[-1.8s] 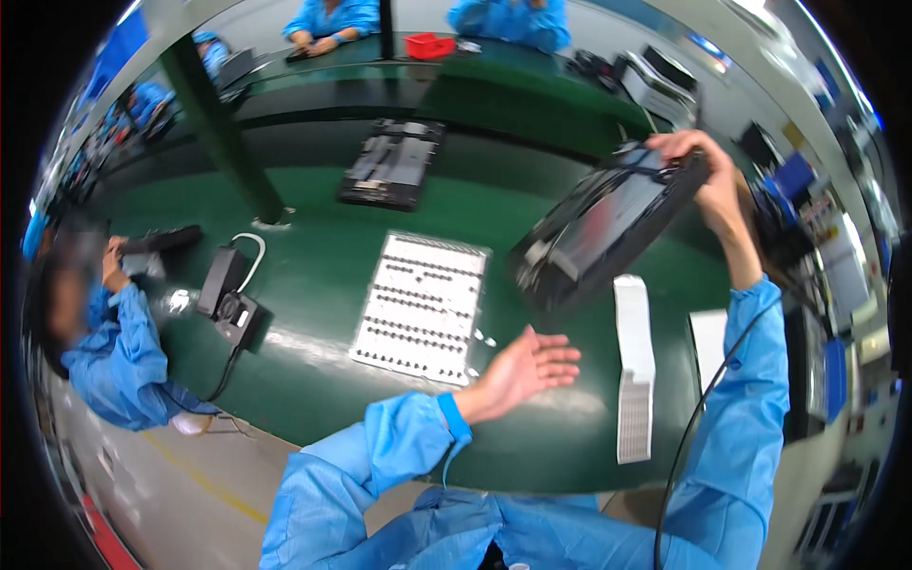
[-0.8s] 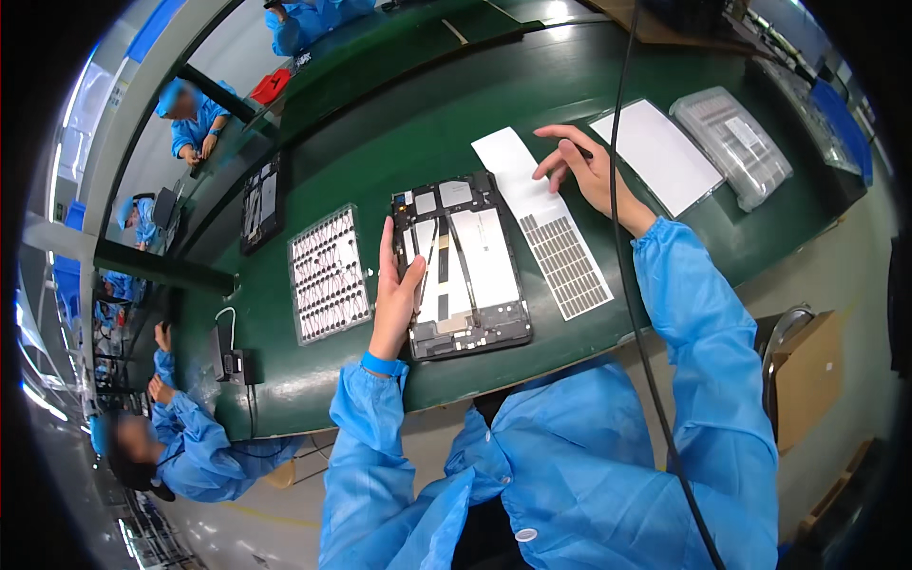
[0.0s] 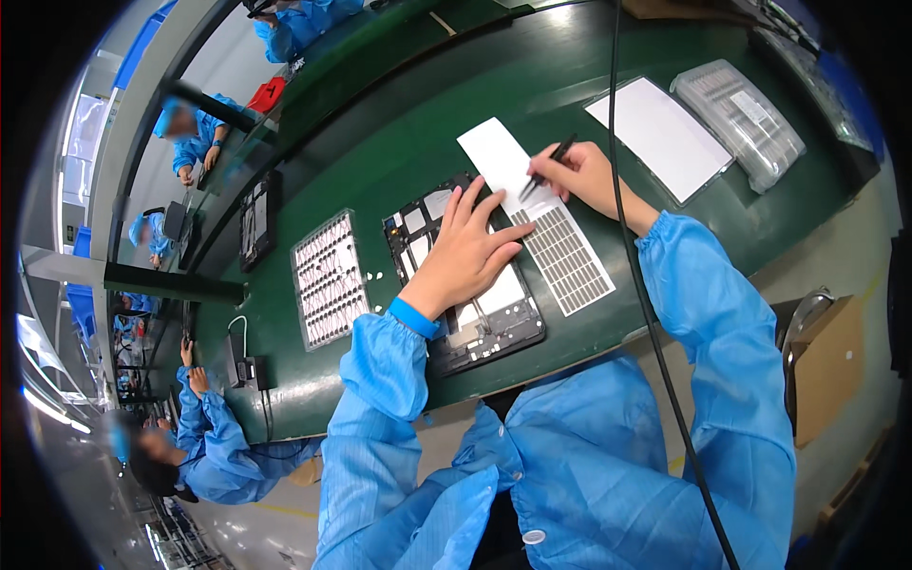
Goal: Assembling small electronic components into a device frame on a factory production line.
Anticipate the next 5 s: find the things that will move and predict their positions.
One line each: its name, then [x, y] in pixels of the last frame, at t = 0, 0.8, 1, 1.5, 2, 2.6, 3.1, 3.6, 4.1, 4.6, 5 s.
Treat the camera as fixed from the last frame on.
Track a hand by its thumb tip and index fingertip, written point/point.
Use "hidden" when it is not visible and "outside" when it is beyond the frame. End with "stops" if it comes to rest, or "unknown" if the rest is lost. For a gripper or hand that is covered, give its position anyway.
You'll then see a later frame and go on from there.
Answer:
black tablet device frame: [465, 278] [465, 278] [465, 278] [475, 285] [466, 292] [476, 295] [472, 291] [470, 294] [470, 294] [470, 294] [477, 292]
black tweezers: [549, 165] [555, 171] [560, 151] [483, 157] [437, 195] [429, 200] [542, 144] [554, 174] [558, 161] [498, 130] [468, 166]
small gray adhesive strip: hidden [532, 212] [535, 185] hidden hidden [414, 239] hidden hidden hidden hidden hidden
small gray adhesive strip: hidden hidden hidden hidden hidden hidden hidden hidden [537, 202] [475, 175] [457, 208]
right hand: [535, 162]/[527, 167] [539, 170]/[542, 176] [550, 140]/[551, 152] [467, 161]/[473, 165] [422, 199]/[432, 201] [417, 205]/[424, 206] [530, 141]/[531, 141] [544, 174]/[548, 176] [547, 159]/[551, 162] [488, 130]/[492, 140] [452, 163]/[464, 174]

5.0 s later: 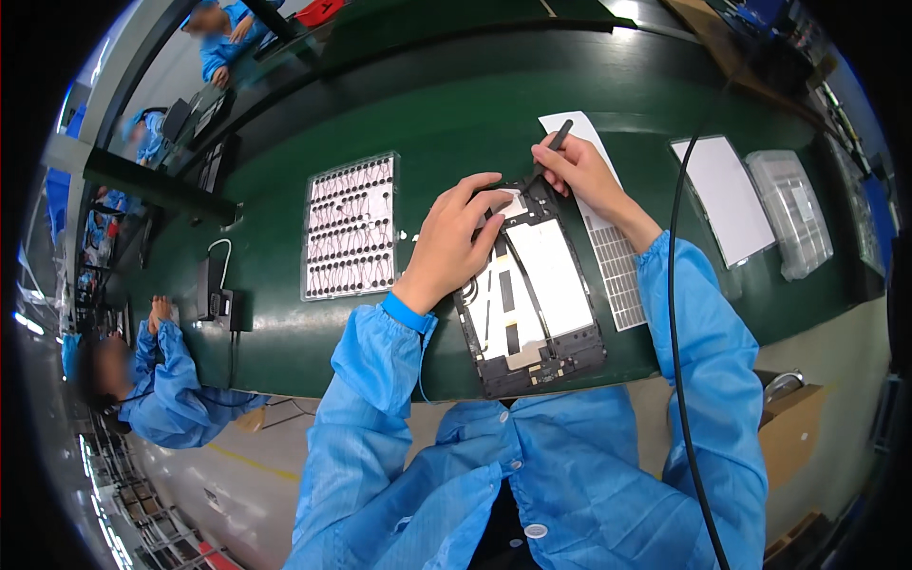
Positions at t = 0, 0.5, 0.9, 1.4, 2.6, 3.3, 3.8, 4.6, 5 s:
black tweezers: [547, 155] [545, 156] [558, 157] [580, 151] [425, 169] [425, 175] [427, 176] [546, 155] [575, 171]
small round component with wires: hidden hidden hidden hidden [401, 189] [401, 197] [383, 198] [513, 151] [534, 175]
left hand: [500, 217]/[504, 201] [497, 217]/[512, 201] [510, 227]/[523, 209] [387, 197]/[381, 186] [403, 199]/[394, 195] [402, 203]/[394, 196] [384, 201]/[378, 194] [503, 160]/[503, 144] [519, 181]/[519, 174]
right hand: [533, 146]/[537, 161] [531, 151]/[535, 163] [540, 160]/[541, 155] [553, 153]/[554, 143] [426, 184]/[413, 181] [418, 190]/[412, 188] [409, 189]/[411, 184] [514, 143]/[511, 143] [541, 174]/[544, 175]

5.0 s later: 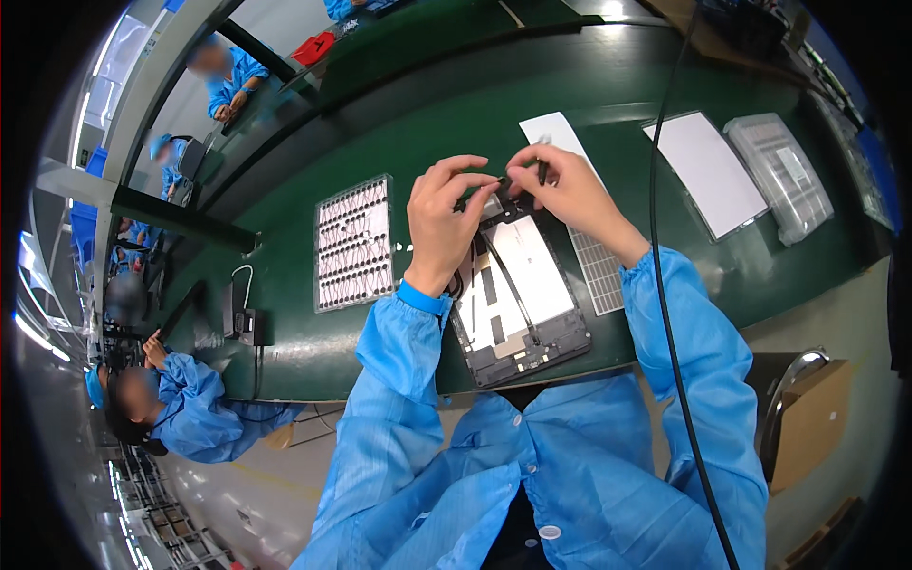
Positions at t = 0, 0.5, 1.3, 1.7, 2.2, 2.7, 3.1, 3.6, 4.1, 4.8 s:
black tablet device frame: [513, 288] [513, 288] [513, 288] [513, 288] [505, 284] [418, 204] [375, 124] [349, 137] stops
black tweezers: [542, 171] [539, 178] [530, 177] [530, 178] [582, 223] hidden hidden hidden [619, 152] [582, 166]
small round component with wires: [503, 181] [512, 206] [510, 217] [504, 211] hidden hidden hidden hidden hidden hidden
left hand: [491, 188]/[489, 181] [507, 217]/[498, 216] [504, 228]/[498, 218] [501, 217]/[493, 216] [474, 228]/[466, 205] [461, 236]/[424, 199] [480, 246]/[457, 203] [517, 275]/[520, 248] [550, 257]/[566, 231] [535, 251]/[545, 235]
right hand: [508, 178]/[515, 180] [521, 199]/[526, 190] [515, 209]/[526, 195] [514, 209]/[525, 196] [558, 241]/[572, 231] [558, 149]/[582, 142] [440, 74]/[448, 65] [616, 155]/[606, 145] [609, 143]/[585, 133] [582, 156]/[564, 162]

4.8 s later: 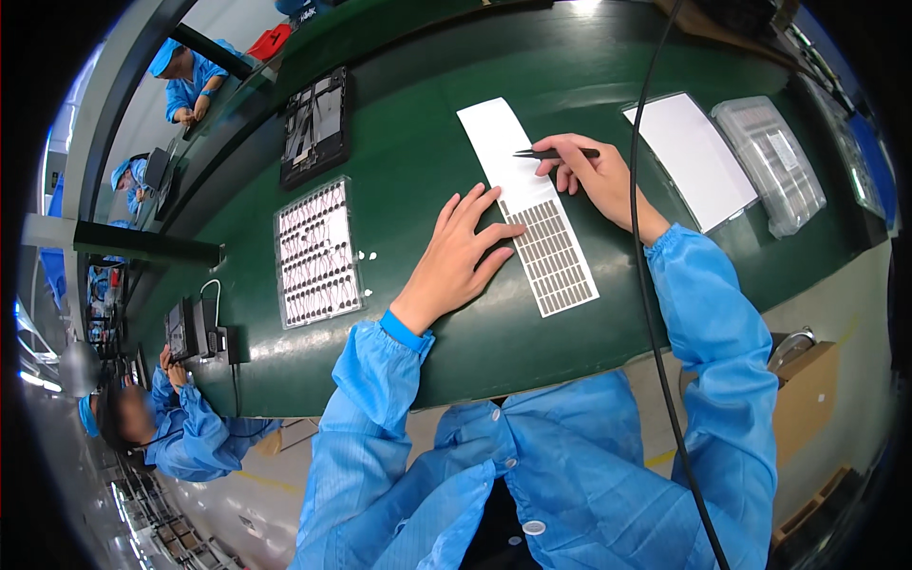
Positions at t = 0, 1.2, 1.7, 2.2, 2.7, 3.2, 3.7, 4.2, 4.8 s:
black tweezers: [557, 154] [561, 153] [568, 160] [565, 170] [559, 175] [577, 193] [572, 131] [590, 127] [602, 130]
long white sheet of gray adhesive strips: [532, 204] [532, 204] [521, 203] [520, 215] [514, 211] [531, 209] [546, 208] [587, 196] [587, 196]
small gray adhesive strip: hidden [513, 175] [567, 109] [555, 118] [543, 125] [535, 120] [528, 116] [537, 124] [552, 126]
left hand: [508, 249]/[519, 231] [504, 250]/[523, 228] [514, 234]/[499, 192] [500, 224]/[495, 213] [502, 226]/[492, 208] [517, 248]/[502, 198] [531, 245]/[518, 193] [510, 232]/[509, 202] [480, 241]/[487, 226]
right hand: [557, 143]/[537, 149] [548, 146]/[544, 156] [547, 215]/[537, 177] [544, 211]/[543, 195] [540, 216]/[544, 197] [551, 189]/[531, 159] [601, 108]/[557, 118] [592, 119]/[570, 115] [593, 130]/[586, 122]

